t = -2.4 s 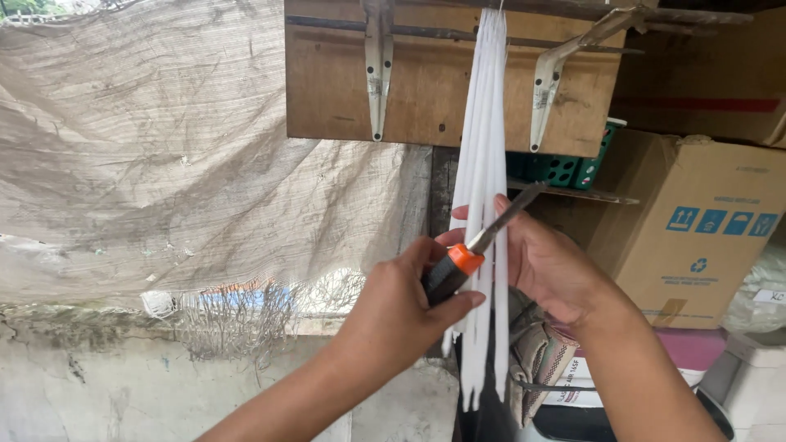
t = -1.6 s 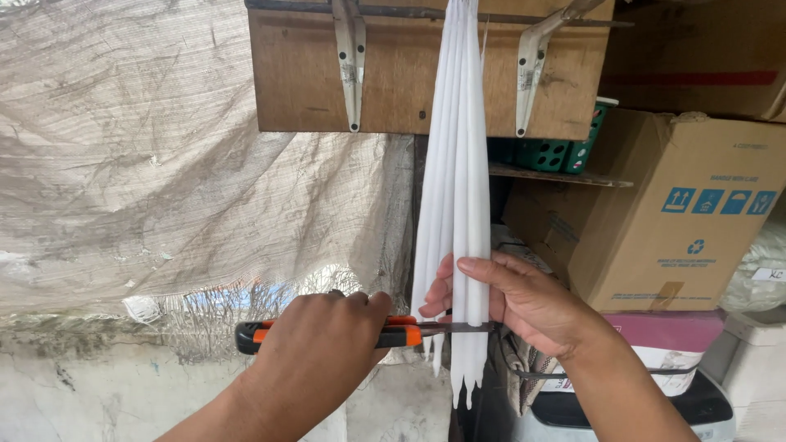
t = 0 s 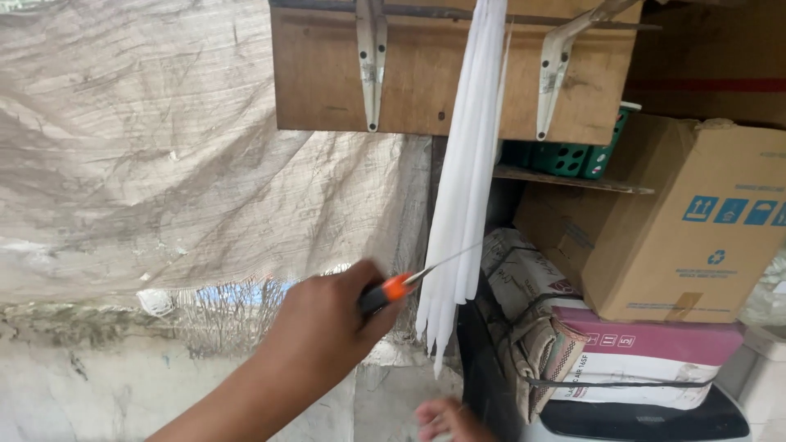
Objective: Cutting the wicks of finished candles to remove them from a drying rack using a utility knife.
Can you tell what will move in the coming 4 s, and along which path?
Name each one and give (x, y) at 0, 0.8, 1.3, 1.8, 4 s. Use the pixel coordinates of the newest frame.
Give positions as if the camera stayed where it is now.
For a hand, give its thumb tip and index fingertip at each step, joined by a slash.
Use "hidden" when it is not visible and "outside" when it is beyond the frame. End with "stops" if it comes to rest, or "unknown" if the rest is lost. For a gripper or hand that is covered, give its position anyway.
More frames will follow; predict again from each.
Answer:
orange and black utility knife: (383, 293) (470, 241) (419, 244) (404, 340) (461, 260)
bunch of white candles on a stick: (464, 184) (473, 175) (463, 204) (484, 215) (475, 180)
left hand: (396, 305)/(378, 300) (479, 245)/(452, 242) (427, 273)/(398, 264) (431, 362)/(391, 363) (501, 267)/(445, 266)
right hand: (439, 411)/(420, 412) (466, 349)/(489, 315) (426, 348)/(416, 326) (472, 254)/(455, 257) outside/(427, 435)

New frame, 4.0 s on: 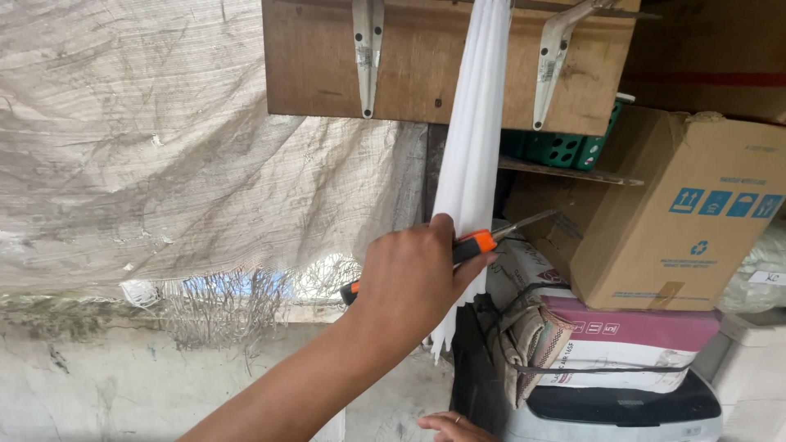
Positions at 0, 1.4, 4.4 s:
orange and black utility knife: (454, 252) (432, 264) (444, 232)
bunch of white candles on a stick: (469, 172) (483, 196) (465, 172)
left hand: (493, 258)/(438, 257) (456, 298)/(423, 262) (461, 239)/(429, 242)
right hand: outside/(417, 422) (483, 336)/(475, 307) (448, 398)/(436, 397)

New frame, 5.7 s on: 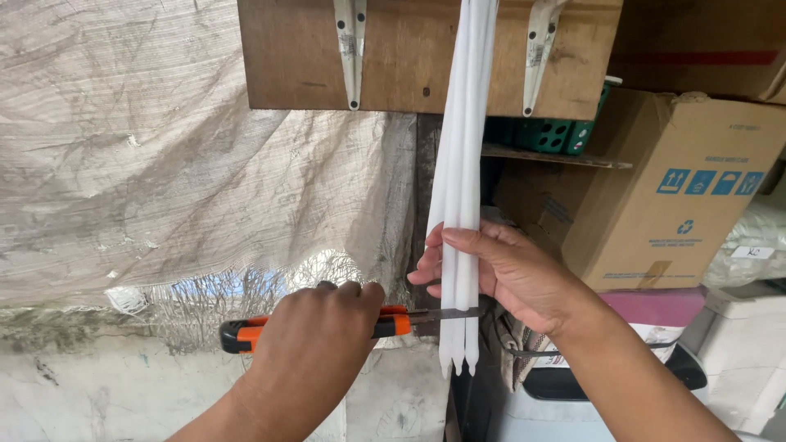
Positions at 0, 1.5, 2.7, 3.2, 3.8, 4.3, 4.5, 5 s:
orange and black utility knife: (362, 325) (278, 332) (300, 339) (308, 352) (340, 277) outside outside outside
bunch of white candles on a stick: (464, 184) (456, 140) (464, 141) (453, 139) (460, 139) (450, 141) (447, 133) (485, 88)
white candle end pieces: (459, 346) (444, 356) hidden hidden hidden hidden hidden hidden
left hand: (351, 327)/(355, 325) (307, 340)/(291, 335) (312, 352)/(287, 358) (326, 352)/(318, 355) (337, 306)/(335, 311) outside outside outside
right hand: (447, 233)/(428, 244) (438, 363)/(428, 386) (498, 357)/(505, 359) (425, 220)/(432, 176) (418, 225)/(430, 189) (515, 1)/outside outside outside

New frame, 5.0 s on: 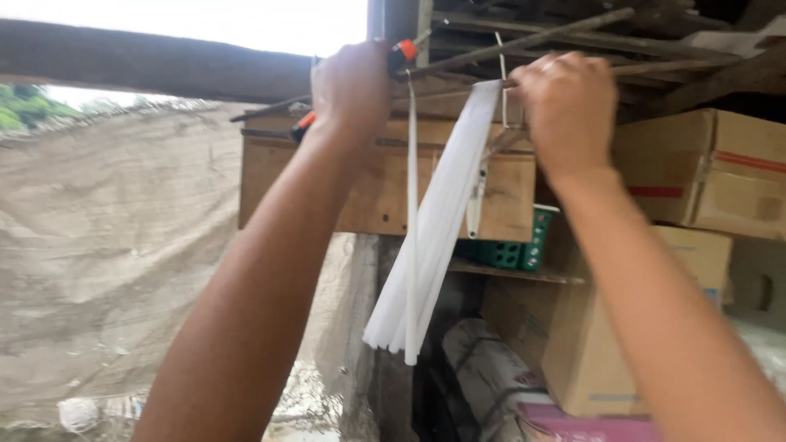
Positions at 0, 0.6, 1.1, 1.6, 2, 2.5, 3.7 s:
orange and black utility knife: (387, 61) (635, 315) hidden hidden hidden hidden hidden
left hand: (368, 84)/(386, 70) (658, 400)/(630, 370) unknown

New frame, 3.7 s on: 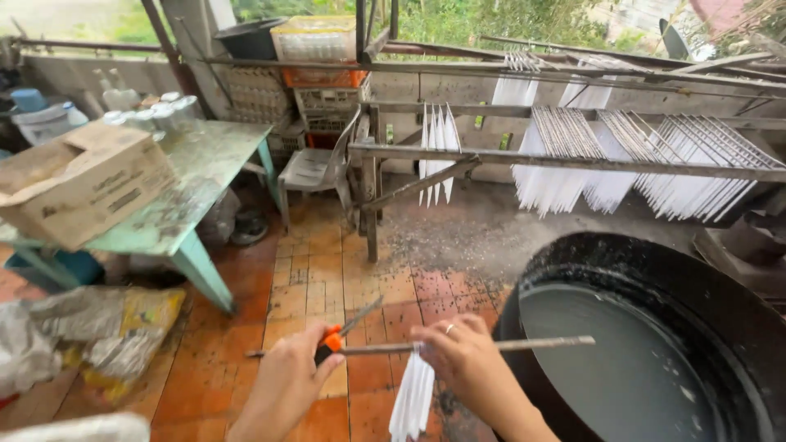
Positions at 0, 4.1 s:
orange and black utility knife: (330, 344) (424, 136)
bunch of white candles on a stick: (414, 390) (537, 56)
left hand: (340, 353)/(334, 329) (422, 131)/(428, 137)
right hand: (423, 356)/(416, 333) (493, 78)/(502, 73)

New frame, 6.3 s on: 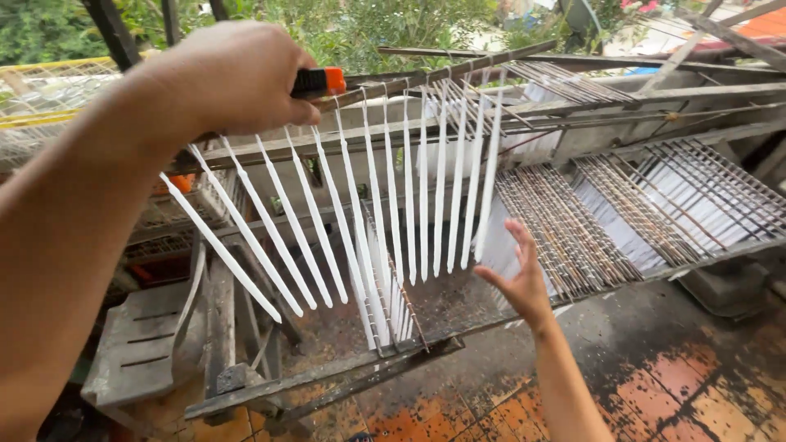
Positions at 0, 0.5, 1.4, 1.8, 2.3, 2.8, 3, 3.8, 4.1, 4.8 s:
orange and black utility knife: (309, 83) (360, 23) (430, 358) outside hidden hidden hidden hidden hidden hidden
row of white tapered candles on a stick: (362, 196) (412, 195) (425, 402) outside hidden hidden hidden hidden hidden hidden
left hand: (320, 119)/(300, 112) (372, 85)/(360, 49) (422, 366)/(439, 380) outside unknown
right hand: (478, 273)/(508, 223) (489, 302)/(485, 298) outside/(496, 405) outside unknown

